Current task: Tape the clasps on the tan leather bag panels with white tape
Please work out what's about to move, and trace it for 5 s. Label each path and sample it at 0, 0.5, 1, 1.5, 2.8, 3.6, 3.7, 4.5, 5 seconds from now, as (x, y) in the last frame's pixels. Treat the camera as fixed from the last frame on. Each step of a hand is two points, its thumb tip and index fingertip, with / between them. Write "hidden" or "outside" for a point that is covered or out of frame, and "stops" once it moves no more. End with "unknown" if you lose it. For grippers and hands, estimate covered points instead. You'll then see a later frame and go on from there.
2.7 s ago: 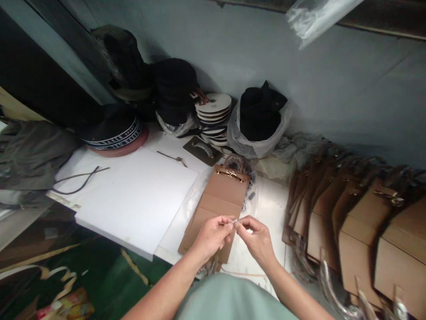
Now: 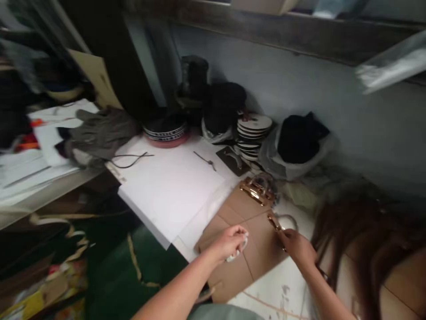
white tape roll: (238, 246) (264, 230) (264, 225) (260, 219) (251, 215) (253, 213) (252, 209) (263, 215) (258, 217)
left hand: (250, 235)/(249, 238) (268, 228)/(268, 226) (268, 225)/(267, 222) (264, 214)/(265, 218) (257, 202)/(255, 206) (257, 199)/(256, 203) (257, 196)/(257, 200) (268, 215)/(265, 211) (264, 216)/(263, 219)

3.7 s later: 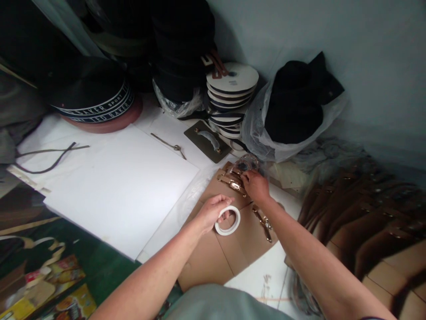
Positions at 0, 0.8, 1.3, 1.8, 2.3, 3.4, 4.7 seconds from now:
white tape roll: (227, 220) (238, 242) (232, 242) (228, 241) (228, 212) (227, 203) (188, 225)
left hand: (232, 201)/(233, 204) (244, 242)/(242, 228) (239, 242)/(238, 243) (240, 227)/(238, 229) (232, 194)/(233, 192) (230, 187)/(233, 184) (209, 212)/(203, 212)
right hand: (244, 177)/(243, 178) (245, 245)/(243, 245) (246, 237)/(247, 235) (246, 234)/(248, 239) (244, 185)/(244, 189) (236, 184)/(237, 184) (278, 252)/(267, 245)

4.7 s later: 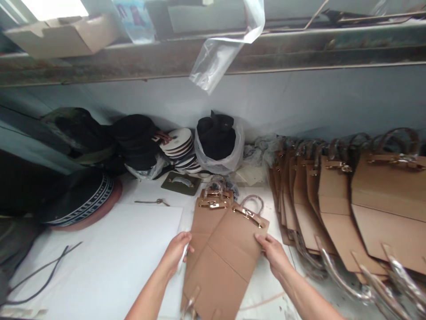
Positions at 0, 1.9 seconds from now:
stack of tan leather bag panels: (223, 258) outside
left hand: (195, 234)/(193, 238) outside
right hand: (256, 234)/(254, 236) outside

